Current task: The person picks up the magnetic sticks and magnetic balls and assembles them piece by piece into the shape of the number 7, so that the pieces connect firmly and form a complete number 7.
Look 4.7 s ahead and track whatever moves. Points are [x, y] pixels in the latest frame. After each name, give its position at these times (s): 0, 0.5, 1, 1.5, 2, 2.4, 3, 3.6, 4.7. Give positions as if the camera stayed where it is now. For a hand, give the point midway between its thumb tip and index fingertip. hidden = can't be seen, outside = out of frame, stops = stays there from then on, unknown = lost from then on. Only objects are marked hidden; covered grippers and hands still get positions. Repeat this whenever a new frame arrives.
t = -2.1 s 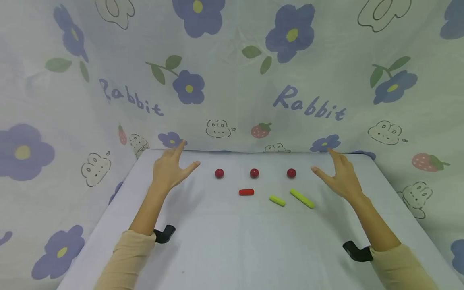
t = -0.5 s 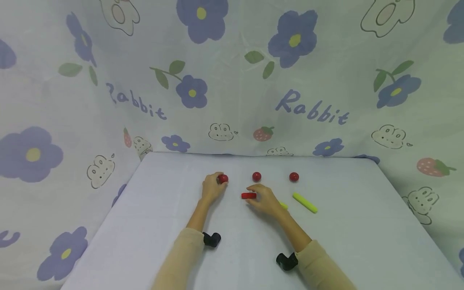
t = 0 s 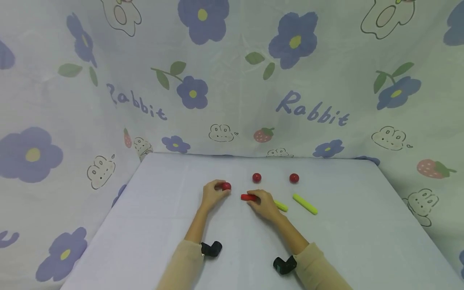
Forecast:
red magnetic ball: [226, 187] [233, 193] [239, 193] stops
red magnetic stick: [249, 197] [254, 195] [258, 193] [255, 193] [254, 194] [254, 195] [252, 195] stops
left hand: [223, 188] [229, 194] [236, 195] stops
right hand: [243, 199] [249, 197] [253, 196] [250, 196] [249, 196] [249, 197] [249, 198] [252, 190] [253, 175]

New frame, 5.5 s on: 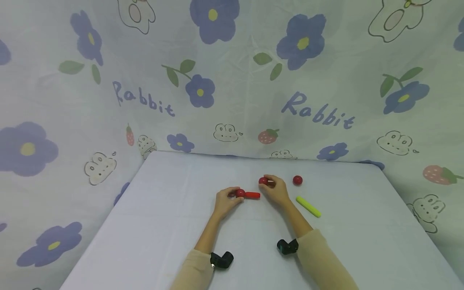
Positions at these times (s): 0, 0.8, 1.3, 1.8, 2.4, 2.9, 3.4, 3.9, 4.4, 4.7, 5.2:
red magnetic ball: [263, 182] [266, 192] stops
short yellow magnetic stick: [290, 206] [290, 206] [290, 206] [290, 206] [290, 206] [290, 206] [288, 205] [288, 205] [281, 202] [275, 205] [270, 206]
right hand: [258, 181] [261, 193] [261, 197] [261, 198] [274, 194] [299, 200] [288, 206] [285, 207] [280, 204] [272, 206] [267, 208]

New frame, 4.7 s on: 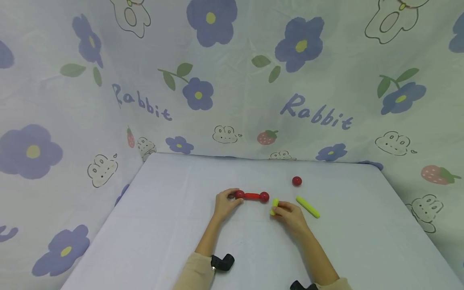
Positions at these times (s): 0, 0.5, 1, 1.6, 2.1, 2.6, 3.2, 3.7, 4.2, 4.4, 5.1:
short yellow magnetic stick: [274, 207] [269, 208] [265, 208] [262, 207] stops
left hand: [237, 196] [237, 196] [237, 197] [237, 196] [237, 197] [237, 197] [237, 197] [237, 197] [234, 194] [242, 202] [255, 205]
right hand: [271, 208] [266, 210] [262, 210] [258, 208] stops

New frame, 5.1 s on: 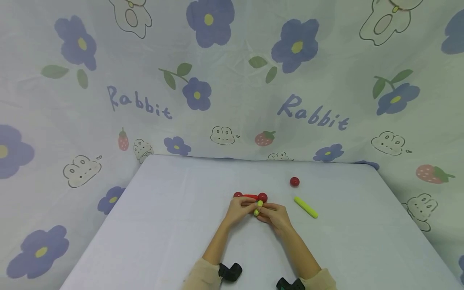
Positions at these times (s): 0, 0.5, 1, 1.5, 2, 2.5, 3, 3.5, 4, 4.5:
long yellow magnetic stick: [306, 207] [306, 207] [306, 207] [306, 207] [306, 206] [304, 208] [291, 213] [269, 223] [260, 228] [252, 226]
right hand: [255, 208] [257, 209] [260, 210] [296, 201] [305, 204] [301, 210] [288, 213] [266, 223] [256, 227] [248, 225]

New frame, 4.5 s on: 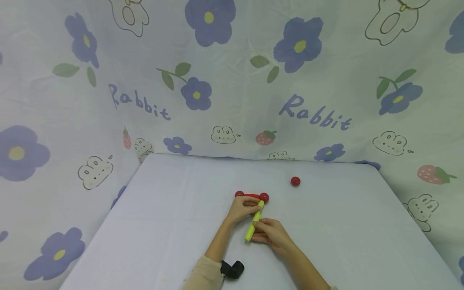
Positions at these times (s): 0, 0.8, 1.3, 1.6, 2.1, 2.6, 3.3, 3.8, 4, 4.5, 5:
long yellow magnetic stick: [253, 227] [251, 226] [250, 228] [251, 230] [259, 227] [285, 219] [284, 218] [281, 214] stops
right hand: [249, 226] [246, 224] [245, 225] [246, 226] [254, 224] [282, 217] [282, 215] [281, 211] [280, 213] [279, 215] [284, 215]

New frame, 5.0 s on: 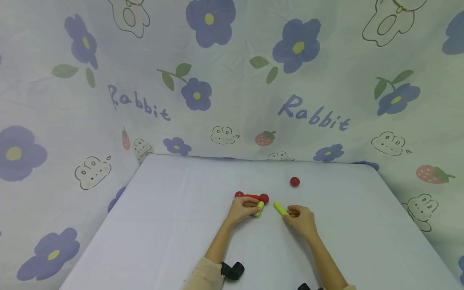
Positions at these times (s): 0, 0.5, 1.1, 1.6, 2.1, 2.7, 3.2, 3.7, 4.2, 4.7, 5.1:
long yellow magnetic stick: [283, 213] [286, 213] [287, 215] [287, 215] [287, 215] [283, 213] [283, 212] [283, 213] [281, 215] [270, 223] [260, 227]
right hand: [284, 215] [286, 215] [287, 214] [292, 212] [287, 214] [279, 210] [281, 211] [280, 212] [279, 214] [267, 220] [256, 224]

